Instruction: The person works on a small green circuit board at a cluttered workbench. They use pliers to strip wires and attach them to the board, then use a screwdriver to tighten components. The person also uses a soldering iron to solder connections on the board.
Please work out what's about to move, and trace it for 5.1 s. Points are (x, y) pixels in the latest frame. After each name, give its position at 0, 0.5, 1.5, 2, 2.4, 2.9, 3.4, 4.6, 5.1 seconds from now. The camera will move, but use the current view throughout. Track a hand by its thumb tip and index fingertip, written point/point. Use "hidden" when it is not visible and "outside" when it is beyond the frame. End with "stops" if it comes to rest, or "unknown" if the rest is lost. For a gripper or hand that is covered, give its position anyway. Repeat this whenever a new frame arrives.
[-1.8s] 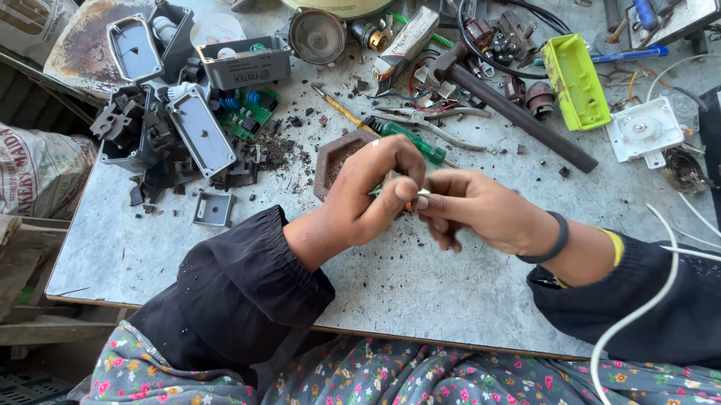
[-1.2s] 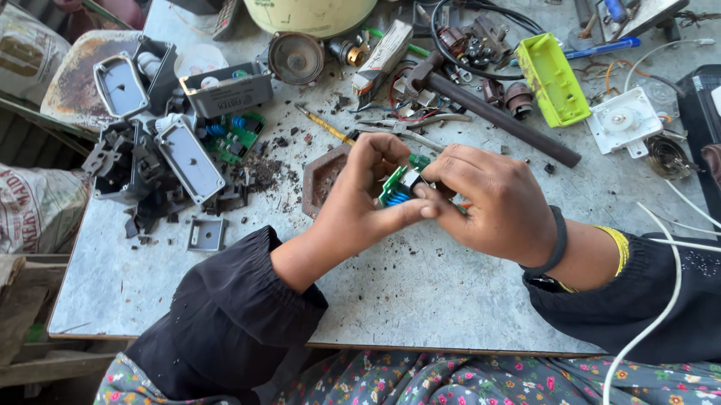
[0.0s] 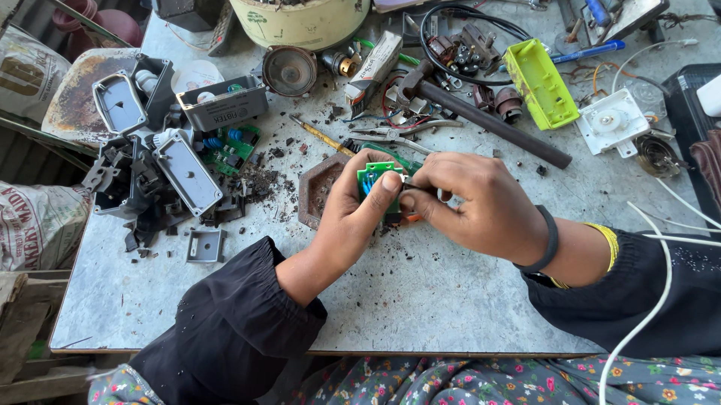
small green circuit board: (383, 186) (380, 196) (385, 198) (394, 210) (392, 220) (393, 227) (370, 230) (378, 209) (383, 213)
left hand: (395, 178)/(397, 169) (406, 193)/(396, 190) (414, 209)/(383, 194) (412, 206)/(408, 206) (410, 224)/(409, 205) (409, 256)/(400, 229) (386, 279)/(387, 245) (393, 224)/(392, 180) (405, 243)/(387, 184)
right hand: (409, 201)/(418, 190) (398, 227)/(402, 218) (408, 230)/(408, 220) (417, 241)/(415, 240) (427, 257)/(423, 254) (436, 244)/(448, 267) (449, 215)/(446, 202) (416, 235)/(413, 199) (417, 203)/(408, 200)

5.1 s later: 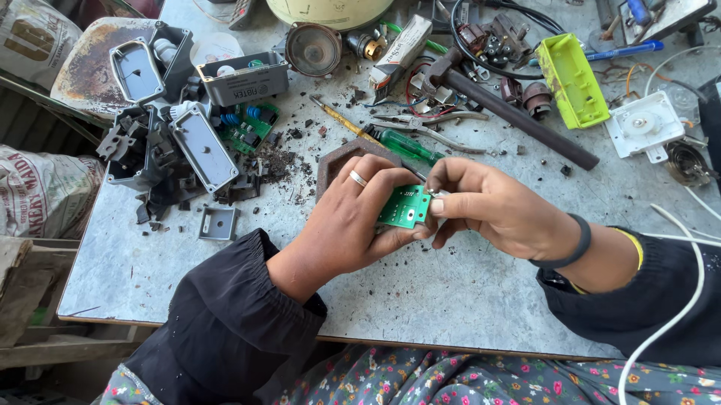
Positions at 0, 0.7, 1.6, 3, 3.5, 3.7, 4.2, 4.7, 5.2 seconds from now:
small green circuit board: (403, 207) (400, 202) (402, 198) (262, 119) (273, 124) (284, 130) (257, 119) (238, 122) (255, 122)
long green-handled screwdriver with yellow-wrapped shaft: (392, 155) (392, 155) (392, 155) (471, 153) (461, 164) (474, 174) (418, 173) (384, 183) (423, 177)
left hand: (425, 240)/(410, 177) (419, 224)/(407, 181) (416, 219)/(406, 176) (229, 92)/(259, 91) (245, 90)/(278, 100) (264, 98)/(288, 112) (216, 93)/(250, 94) (190, 98)/(231, 107) (225, 90)/(255, 99)
right hand: (439, 199)/(429, 195) (433, 208)/(435, 229) (438, 205)/(436, 195) (582, 216)/(554, 162) (568, 223)/(537, 170) (570, 228)/(538, 172) (516, 229)/(488, 184) (467, 240)/(443, 192) (519, 229)/(489, 182)

